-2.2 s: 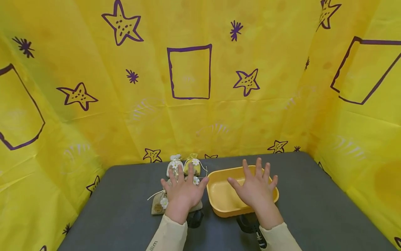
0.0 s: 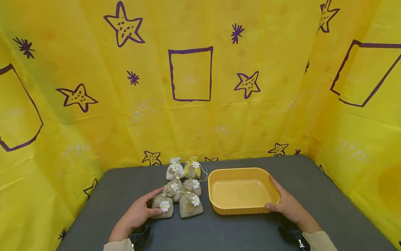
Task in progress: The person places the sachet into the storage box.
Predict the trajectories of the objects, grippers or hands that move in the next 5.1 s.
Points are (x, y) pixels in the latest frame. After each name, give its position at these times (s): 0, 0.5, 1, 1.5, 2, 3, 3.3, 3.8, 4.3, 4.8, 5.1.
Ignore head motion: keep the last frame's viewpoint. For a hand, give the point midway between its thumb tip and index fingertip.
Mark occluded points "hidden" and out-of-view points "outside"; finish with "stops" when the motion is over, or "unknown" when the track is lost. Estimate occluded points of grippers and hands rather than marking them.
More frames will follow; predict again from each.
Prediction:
burlap sachet with white flower: (163, 207) (163, 207) (155, 199) (162, 188) (195, 182) (244, 181) (243, 183) (257, 181) stops
left hand: (161, 200) (159, 205) (148, 198) (156, 188) (188, 182) (239, 183) (239, 183) (253, 180) (233, 180) (185, 191) (182, 199)

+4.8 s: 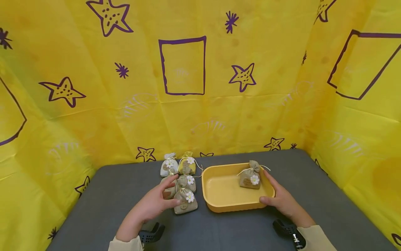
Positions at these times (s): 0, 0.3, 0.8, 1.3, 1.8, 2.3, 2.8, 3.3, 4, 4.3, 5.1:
burlap sachet with white flower: (185, 202) (185, 202) (188, 203) (193, 205) (194, 207) (185, 202) (185, 184) (220, 172) (233, 176) stops
left hand: (178, 189) (175, 197) (183, 204) (190, 208) (191, 209) (183, 201) (180, 185) (218, 173) (230, 177) (235, 178) (185, 170)

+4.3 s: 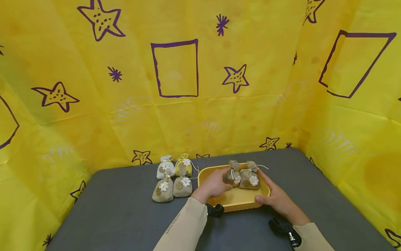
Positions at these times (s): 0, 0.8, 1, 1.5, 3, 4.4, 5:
burlap sachet with white flower: (163, 190) (163, 190) (163, 190) (161, 192) (159, 195) (186, 174) (211, 174)
left hand: (231, 178) (180, 172) (164, 179) (160, 184) (158, 192) (181, 175) (207, 175)

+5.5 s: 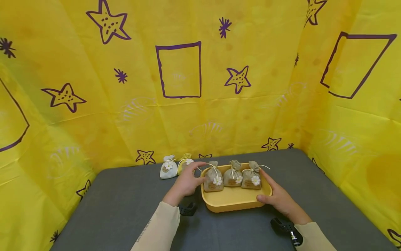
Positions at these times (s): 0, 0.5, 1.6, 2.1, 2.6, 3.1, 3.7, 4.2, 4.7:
burlap sachet with white flower: (185, 186) (185, 186) (188, 190) (189, 192) (190, 192) (182, 185) (196, 171) (229, 177) (248, 184)
left hand: (204, 172) (179, 174) (183, 189) (185, 191) (187, 194) (179, 183) (194, 171) (227, 178) (246, 188)

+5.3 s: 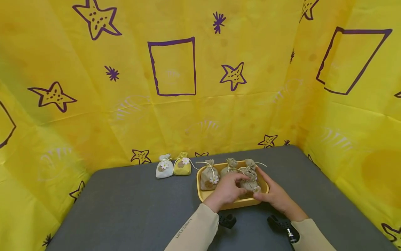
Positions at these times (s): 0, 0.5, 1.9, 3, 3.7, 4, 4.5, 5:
white sachet with flower: (164, 168) (164, 168) (164, 168) (164, 168) (165, 169) (168, 172) (176, 190) (179, 192)
left hand: (247, 187) (248, 188) (187, 203) (155, 173) (160, 173) (162, 178) (168, 193) (174, 193)

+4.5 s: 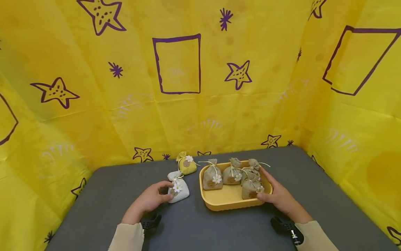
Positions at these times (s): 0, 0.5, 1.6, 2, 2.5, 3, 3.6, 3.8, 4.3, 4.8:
white sachet with flower: (179, 189) (182, 192) (180, 180) (206, 178) (227, 182) (232, 189) stops
left hand: (171, 192) (177, 192) (177, 178) (203, 180) (226, 185) (227, 186) (221, 187) (210, 187) (170, 184) (164, 180)

